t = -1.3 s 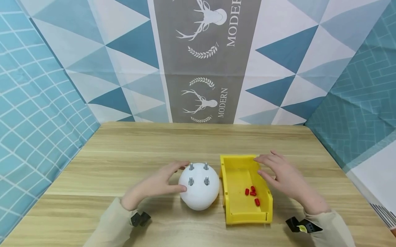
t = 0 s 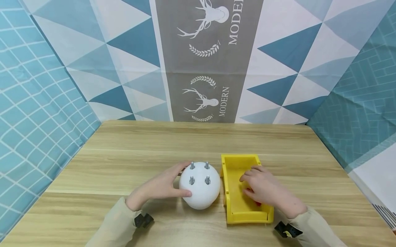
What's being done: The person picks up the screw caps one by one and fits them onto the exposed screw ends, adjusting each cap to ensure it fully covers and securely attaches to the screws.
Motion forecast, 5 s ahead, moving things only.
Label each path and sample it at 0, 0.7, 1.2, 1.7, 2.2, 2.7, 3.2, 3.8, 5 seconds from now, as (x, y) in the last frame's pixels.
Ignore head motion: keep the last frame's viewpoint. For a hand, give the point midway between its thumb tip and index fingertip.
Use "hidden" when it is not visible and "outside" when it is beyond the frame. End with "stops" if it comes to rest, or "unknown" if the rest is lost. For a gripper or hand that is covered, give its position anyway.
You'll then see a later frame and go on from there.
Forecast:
small red screw cap: hidden hidden hidden hidden hidden hidden (237, 189) hidden (217, 169)
right hand: (240, 188) (242, 192) (245, 192) (244, 190) (243, 192) (241, 191) (234, 188) (229, 181) (213, 167)

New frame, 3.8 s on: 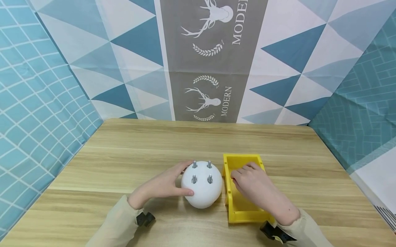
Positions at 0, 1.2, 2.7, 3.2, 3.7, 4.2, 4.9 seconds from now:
small red screw cap: hidden (220, 168) (201, 159) (198, 160) (196, 160) (195, 161) hidden
right hand: (232, 181) (216, 166) (197, 158) (195, 159) (193, 161) stops

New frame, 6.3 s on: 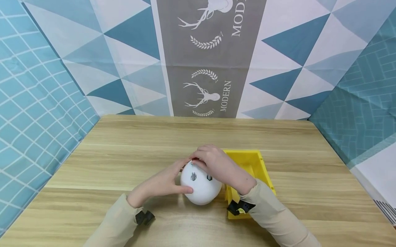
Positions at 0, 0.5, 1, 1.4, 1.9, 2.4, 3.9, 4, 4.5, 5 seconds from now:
right hand: (187, 162) (187, 164) (190, 164) (201, 165) (220, 162) (234, 164) (252, 192) (254, 193) stops

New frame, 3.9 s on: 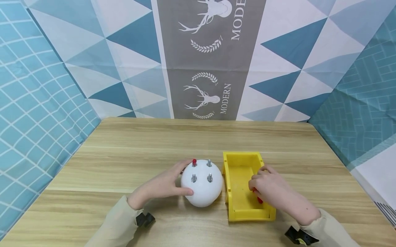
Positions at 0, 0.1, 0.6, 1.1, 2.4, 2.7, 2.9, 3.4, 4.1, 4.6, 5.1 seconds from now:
right hand: (252, 194) (254, 195) (253, 198) (253, 197) (253, 197) (253, 198) (251, 199) (246, 197) (239, 184) (231, 176) (227, 172)

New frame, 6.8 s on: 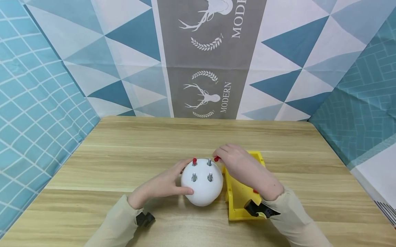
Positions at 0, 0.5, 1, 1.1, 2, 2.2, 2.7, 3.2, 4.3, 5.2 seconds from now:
small red screw cap: (217, 159) (212, 159) (210, 159) (210, 159) (208, 159) (208, 159) hidden hidden (210, 160) (210, 161)
right hand: (215, 161) (210, 161) (207, 162) (207, 161) (205, 161) (204, 161) (204, 162) (203, 164) (203, 165) (210, 167)

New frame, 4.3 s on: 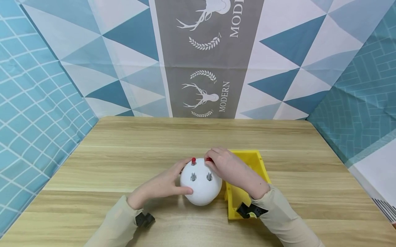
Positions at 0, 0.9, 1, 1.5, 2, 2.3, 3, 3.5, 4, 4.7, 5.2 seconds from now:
right hand: (202, 165) (209, 167) (210, 167) (227, 170) (238, 177) (243, 182) (247, 184) stops

